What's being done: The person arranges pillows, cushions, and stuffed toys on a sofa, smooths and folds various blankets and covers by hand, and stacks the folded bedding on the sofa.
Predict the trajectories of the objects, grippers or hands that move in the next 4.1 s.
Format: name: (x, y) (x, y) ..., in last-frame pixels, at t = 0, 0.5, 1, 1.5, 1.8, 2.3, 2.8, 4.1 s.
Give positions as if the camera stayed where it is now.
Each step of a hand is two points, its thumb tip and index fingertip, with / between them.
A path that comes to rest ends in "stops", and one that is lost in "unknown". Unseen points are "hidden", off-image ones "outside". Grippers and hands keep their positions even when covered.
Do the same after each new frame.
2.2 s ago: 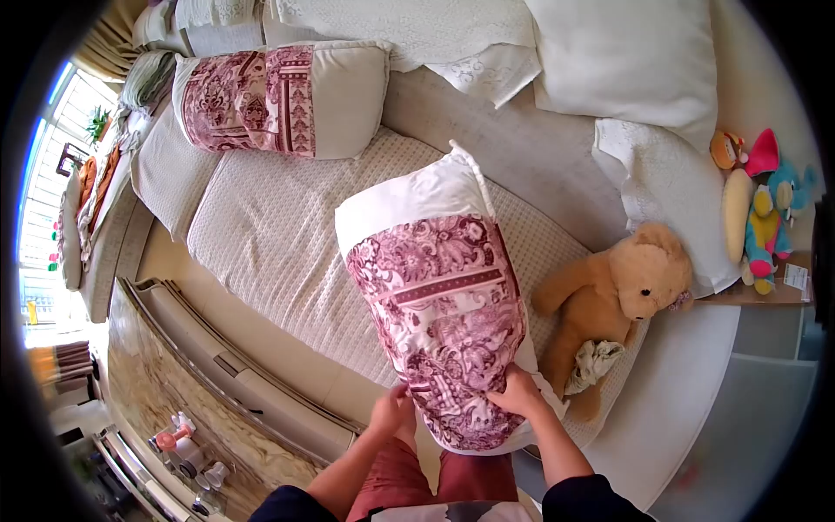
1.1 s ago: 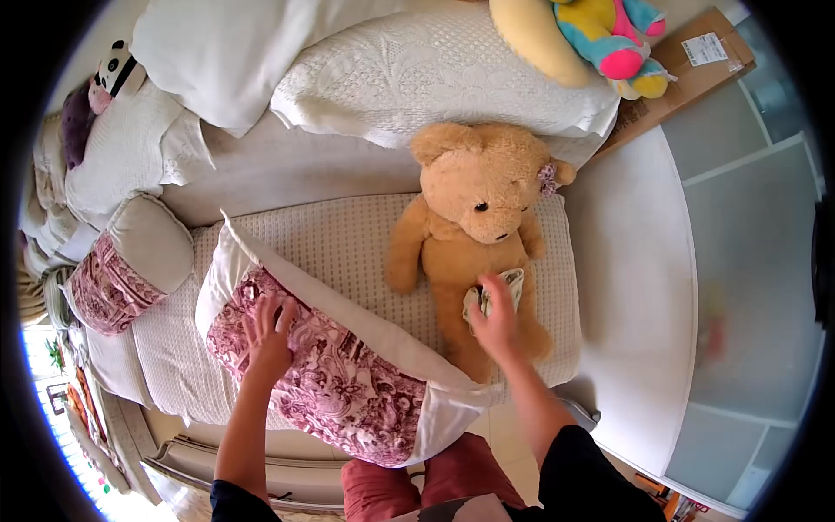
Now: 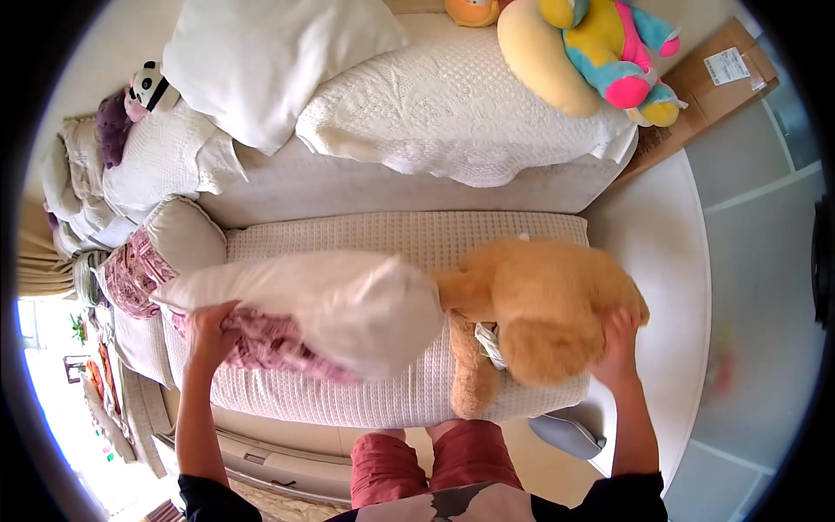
white pillow with maroon floral band: (307, 313) (329, 260) (432, 244) (503, 265) (459, 219) (416, 239) (408, 240) (399, 239)
large tan teddy bear: (535, 313) (539, 355) (552, 371) (557, 391) (533, 307) (516, 283) (504, 268) (479, 280)
left hand: (233, 329)/(239, 304) (261, 264)/(279, 249) (406, 217)/(432, 193) (529, 241)/(555, 232) (474, 246)/(476, 188) (350, 245)/(347, 245) (351, 258)/(347, 253) (382, 410)/(370, 398)
right hand: (584, 343)/(597, 320) (585, 423)/(592, 401) (600, 454)/(600, 436) (602, 464)/(595, 447) (577, 298)/(592, 251) (565, 234)/(565, 193) (517, 185)/(521, 153) (480, 399)/(483, 382)

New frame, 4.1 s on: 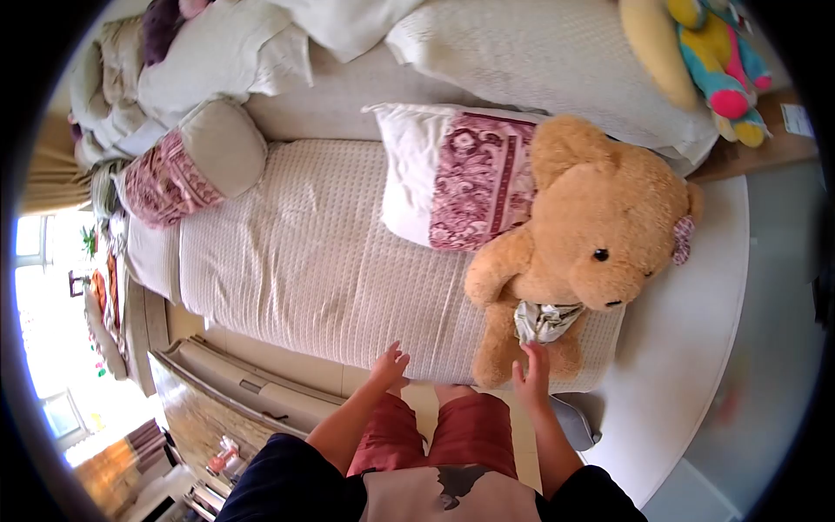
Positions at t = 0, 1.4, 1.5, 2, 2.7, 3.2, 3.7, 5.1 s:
long quilted seat cover: (339, 261) (339, 261) (339, 261) (339, 261) (198, 251) (382, 252) stops
left hand: (408, 357)/(396, 342) (222, 385)/(227, 382) (210, 367)/(216, 364) (186, 311)/(192, 313) (186, 303)/(190, 307) (193, 316)/(197, 318) (201, 335)/(205, 333) (302, 329)/(305, 323)
right hand: (518, 364)/(526, 346) (236, 339)/(240, 336) (220, 319)/(225, 316) (176, 264)/(177, 261) (182, 265)/(182, 262) (184, 297)/(185, 286) (231, 343)/(237, 338) (435, 424)/(434, 421)

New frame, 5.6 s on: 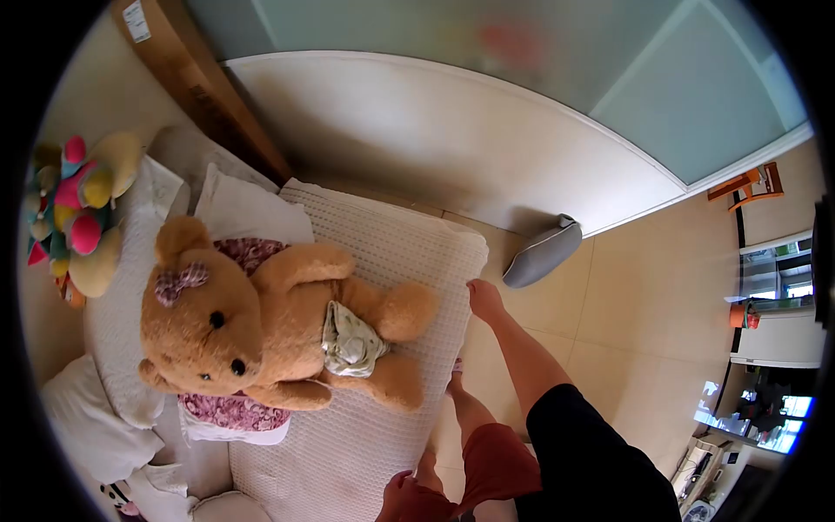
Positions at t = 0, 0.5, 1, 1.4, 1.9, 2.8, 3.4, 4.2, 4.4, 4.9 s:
gray cushion: (543, 253) (543, 253) (543, 253) (543, 253) (543, 253) (539, 255) (523, 291) (390, 504) (342, 519) (325, 500)
long quilted seat cover: (339, 444) (339, 444) (344, 445) (325, 466) stops
left hand: (409, 479)/(409, 475) (434, 456)/(435, 457) (429, 450)/(427, 449) (436, 441)/(437, 444) (435, 452)/(435, 450) (427, 437)/(429, 437) (433, 444)/(434, 444) outside outside outside
right hand: (470, 286)/(469, 287) (460, 245)/(465, 235) (467, 231)/(470, 232) (442, 231)/(444, 221) (504, 235)/(504, 231) (564, 231)/(569, 217) (551, 298)/(557, 303) outside outside outside

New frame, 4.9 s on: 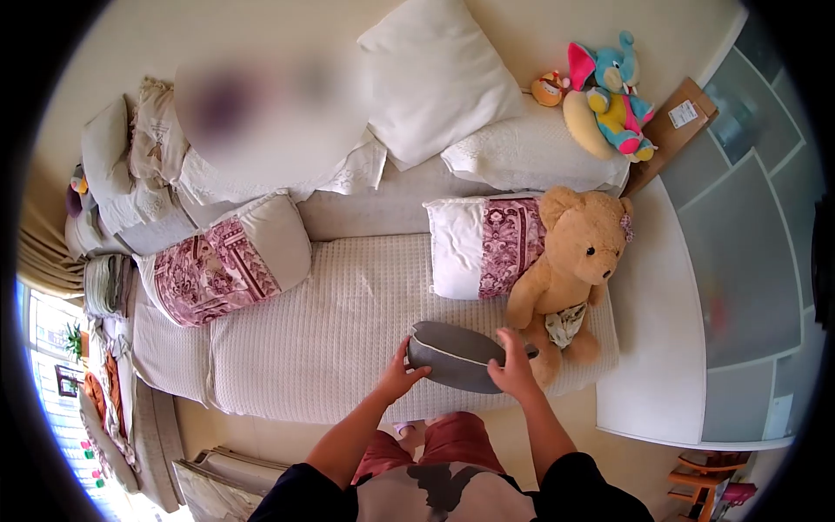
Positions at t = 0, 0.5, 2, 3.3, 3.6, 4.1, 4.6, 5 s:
gray cushion: (457, 356) (460, 322) (413, 242) (435, 239) stops
white pillow with maroon floral band: (224, 264) (224, 264) (224, 264) (230, 311) (240, 309) (286, 271) (297, 253) (310, 260)
left hand: (428, 368)/(407, 337) (425, 359)/(414, 347) (318, 419)/(315, 415) (174, 339)/(159, 316) (174, 338)/(168, 322) (210, 247)/(213, 233) (249, 276)/(241, 257) (258, 271)/(248, 253)
right hand: (486, 366)/(503, 333) (479, 324)/(489, 307) (416, 237)/(422, 214) (251, 320)/(248, 314) (250, 314)/(242, 308) (315, 237)/(306, 226) (327, 277)/(330, 246) (343, 264)/(348, 233)

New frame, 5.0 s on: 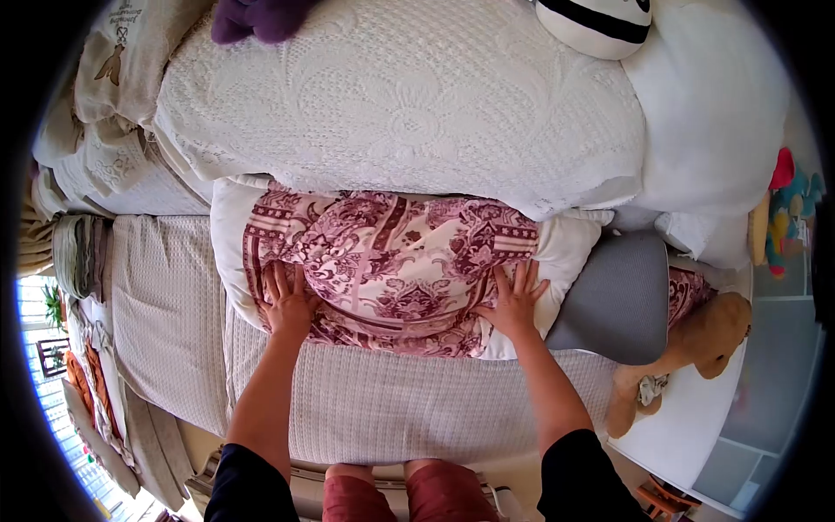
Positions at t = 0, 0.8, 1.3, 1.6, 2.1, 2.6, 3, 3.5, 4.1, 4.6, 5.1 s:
white pillow with maroon floral band: (398, 271) (404, 270) (380, 253) stops
square quilted seat cover: (167, 313) (167, 313) (167, 313) (167, 313) (167, 313) (167, 313) (167, 313) (167, 313) (164, 328) (142, 339) (183, 318)
left hand: (317, 299)/(297, 264) (317, 311)/(295, 272) (332, 400)/(300, 376) (311, 463)/(288, 447) (259, 497)/(250, 486) (218, 494)/(222, 491) (164, 441)/(169, 438) (129, 389)/(132, 388) (125, 368)/(129, 369) (97, 376)/(100, 371) (121, 378)/(123, 379)
right hand: (478, 312)/(497, 267) (499, 326)/(506, 308) (484, 368)/(496, 348) (415, 409)/(421, 396) (303, 451)/(306, 440) (223, 439)/(225, 431) (208, 413)/(212, 410) (236, 428)/(244, 430) (232, 428)/(231, 427) (181, 430)/(186, 422) (229, 426)/(238, 423)

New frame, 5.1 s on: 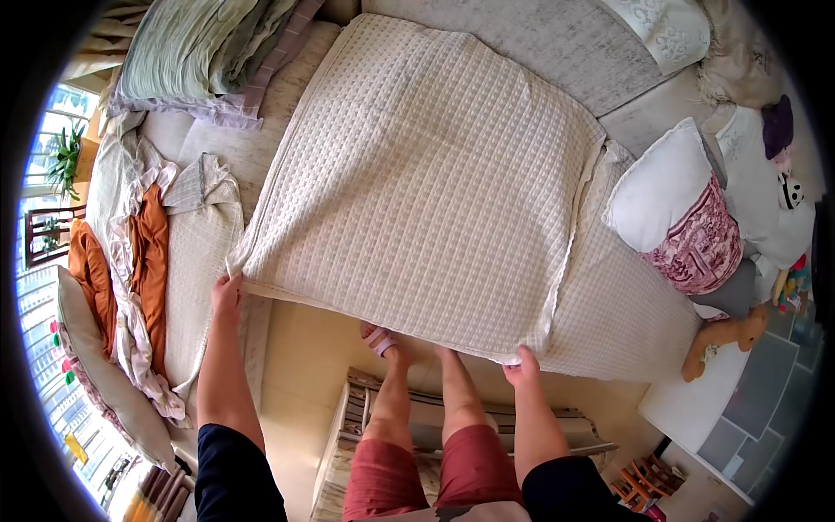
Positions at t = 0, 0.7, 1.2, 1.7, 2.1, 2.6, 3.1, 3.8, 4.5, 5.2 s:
left hand: (239, 271)/(239, 272) (236, 257)/(234, 260) (365, 278)/(369, 249) (356, 102)/(340, 79) (352, 42)/(332, 40) (349, 19)/(335, 19) (454, 60)/(460, 44) (375, 58)/(369, 40) (290, 196)/(272, 177) (288, 254)/(268, 232)
right hand: (520, 345)/(520, 341) (523, 348)/(522, 345) (460, 302)/(462, 270) (551, 145)/(561, 129) (582, 135)/(585, 143) (597, 133)/(599, 138) (487, 81)/(484, 66) (557, 150)/(568, 137) (538, 250)/(558, 234) (501, 314)/(506, 288)

